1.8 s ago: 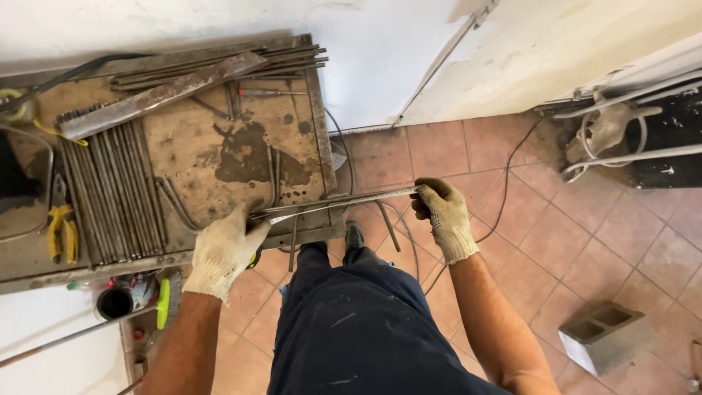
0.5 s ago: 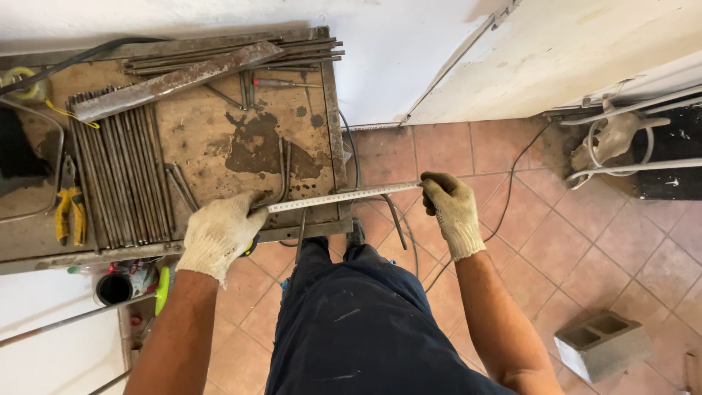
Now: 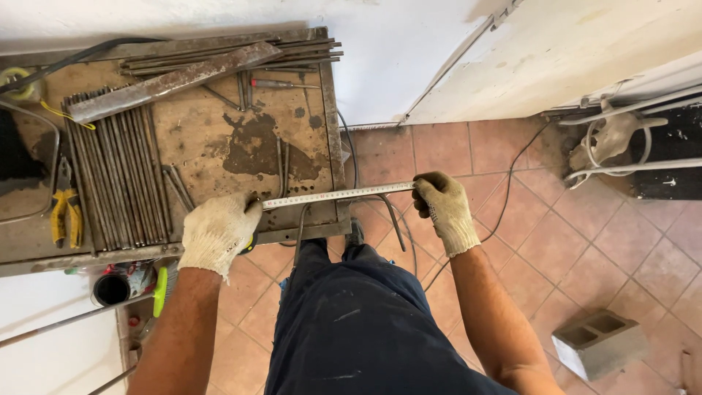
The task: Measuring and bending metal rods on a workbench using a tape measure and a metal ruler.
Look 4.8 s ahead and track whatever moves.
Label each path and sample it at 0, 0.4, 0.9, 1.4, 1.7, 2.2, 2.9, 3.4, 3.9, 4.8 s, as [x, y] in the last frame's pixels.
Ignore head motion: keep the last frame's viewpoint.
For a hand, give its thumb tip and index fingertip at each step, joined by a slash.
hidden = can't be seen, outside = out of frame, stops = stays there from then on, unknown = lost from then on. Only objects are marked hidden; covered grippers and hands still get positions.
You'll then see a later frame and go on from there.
left hand: [258, 200]/[250, 215] [259, 201]/[246, 219] [255, 201]/[245, 215] [256, 199]/[243, 213] [251, 209]/[240, 216] [259, 201]/[243, 220] [258, 200]/[244, 214] [258, 199]/[246, 219] [258, 199]/[242, 219] [285, 203]/[277, 217]

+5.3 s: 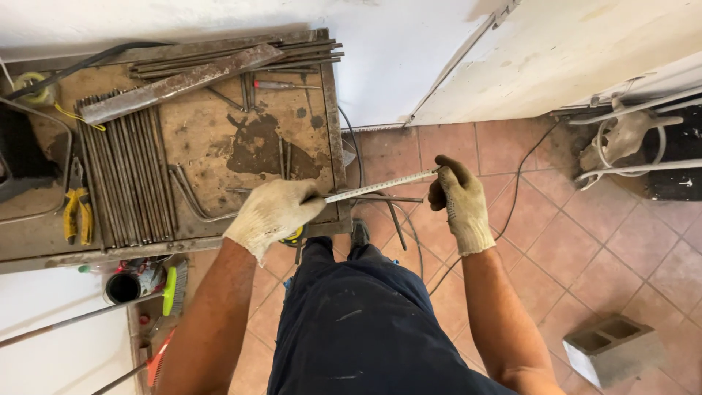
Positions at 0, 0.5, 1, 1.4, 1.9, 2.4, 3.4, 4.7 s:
yellow and black tape measure: [291, 234] [262, 241] [210, 215] [188, 189] [188, 189] [188, 189] [190, 190] [236, 193]
thin steel rod: [327, 195] [318, 196] [270, 145] [269, 145] [269, 145] [269, 145] [269, 145] [259, 115]
U-shaped bent steel rod: [347, 197] [347, 197] [347, 197] [340, 195] [328, 200] [331, 201] [272, 244] [225, 195]
left hand: [324, 202]/[319, 203] [278, 201]/[277, 202] [190, 186]/[191, 186] [236, 238]/[249, 232] [284, 227]/[291, 257] [281, 181]/[297, 199] [162, 214]/[155, 209] [154, 205]/[180, 156]
right hand: [442, 169]/[437, 160] [380, 209]/[381, 192] [322, 155]/[329, 146] [336, 192]/[353, 190] [321, 200]/[349, 210] [340, 210]/[376, 219] [285, 222]/[287, 211] [249, 127]/[251, 111]

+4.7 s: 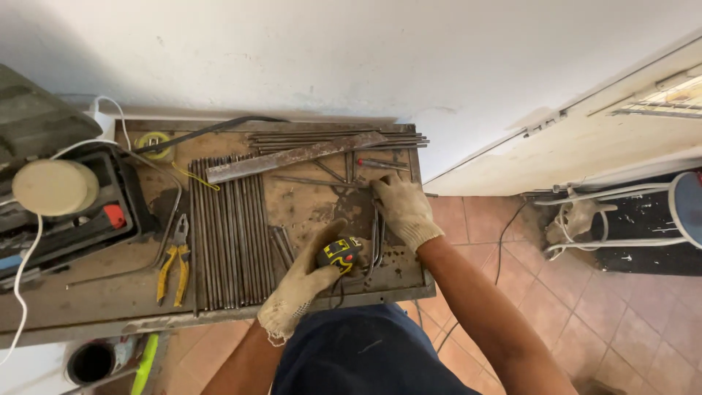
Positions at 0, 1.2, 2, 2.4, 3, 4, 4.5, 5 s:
yellow and black tape measure: [341, 256] hidden hidden hidden [408, 314] [326, 274] stops
thin steel rod: [349, 185] [365, 187] [413, 266] [421, 264] [436, 270] [438, 263] [438, 263] [425, 263]
rusty flat metal bar: [296, 156] [296, 156] [296, 156] [296, 156] [296, 156] [303, 156] [465, 269] [479, 293]
left hand: [337, 268]/[343, 223] [366, 279]/[351, 278] [432, 276]/[420, 266] [436, 269]/[419, 277] [437, 284]/[429, 280] [312, 177]/[295, 159] [480, 284]/[480, 282] [439, 264]/[425, 263]
right hand: [376, 200]/[374, 186] [418, 202]/[417, 193] [467, 272]/[467, 261] [461, 266]/[461, 257] [472, 278]/[472, 256] [475, 319]/[473, 308] [473, 317]/[487, 262] [480, 314]/[480, 274]

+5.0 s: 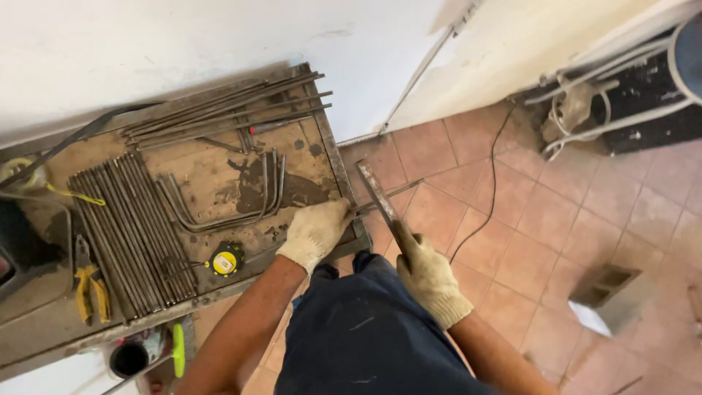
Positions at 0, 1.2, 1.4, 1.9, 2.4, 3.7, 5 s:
yellow and black tape measure: [226, 261] [226, 261] [226, 261] [220, 266] [251, 249] [357, 268] hidden
rusty flat metal bar: [404, 236] [375, 203] [306, 176] [264, 167] stops
left hand: [353, 218]/[341, 219] [343, 224]/[334, 223] [301, 243]/[288, 231] [239, 284]/[207, 245] [273, 276]/[245, 221] [355, 289]/[379, 235] [313, 237]/[302, 239]
right hand: [398, 259]/[393, 217] [373, 223]/[374, 185] [299, 197]/[286, 170] [259, 260]/[254, 237] [287, 247]/[282, 240] [374, 255]/[364, 247] [421, 191]/[423, 189]

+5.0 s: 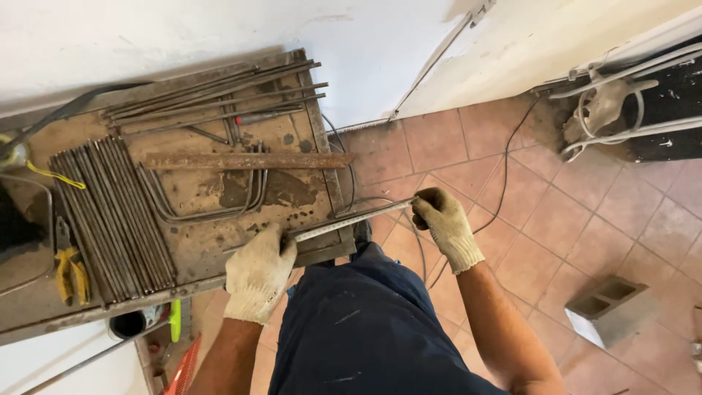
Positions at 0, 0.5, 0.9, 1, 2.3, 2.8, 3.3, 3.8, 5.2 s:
rusty flat metal bar: [247, 160] [247, 160] [247, 160] [247, 160] [247, 160] [247, 160] [248, 160] [325, 151] [460, 196]
left hand: [292, 242]/[281, 242] [285, 248]/[272, 247] [283, 246]/[277, 246] [281, 249]/[276, 245] [273, 231]/[269, 242] [289, 242]/[285, 245] [228, 244]/[216, 235] [278, 236]/[258, 228] [291, 244]/[275, 251]
right hand: [413, 200]/[416, 197] [413, 202]/[417, 192] [413, 202]/[417, 193] [413, 201]/[416, 194] [412, 191]/[411, 189] [421, 189]/[422, 180] [283, 154]/[285, 136] [317, 189]/[320, 157] [457, 216]/[463, 197]

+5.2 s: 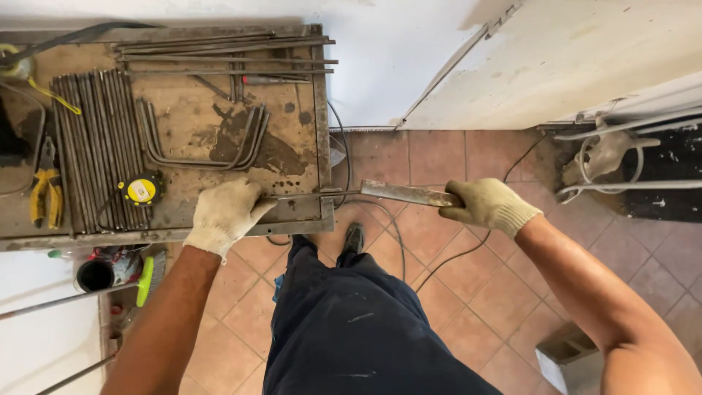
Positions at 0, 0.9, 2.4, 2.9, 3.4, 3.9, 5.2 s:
thin steel rod: [313, 195] [317, 192] [326, 182] [332, 183] [330, 186] [330, 192] [328, 185]
rusty flat metal bar: [450, 201] [446, 200] [425, 233] [425, 236] [409, 258] [408, 258] [391, 361]
left hand: [273, 204]/[256, 208] [276, 207]/[257, 211] [296, 205]/[278, 202] [296, 208]/[281, 204] [298, 204]/[282, 202] [301, 206]/[282, 203] [309, 201]/[284, 204]
right hand: [441, 213]/[451, 198] [432, 212]/[456, 202] [382, 227]/[414, 228] [380, 228]/[412, 231] [373, 240]/[400, 250] [380, 233]/[385, 251] [384, 327]/[381, 345]

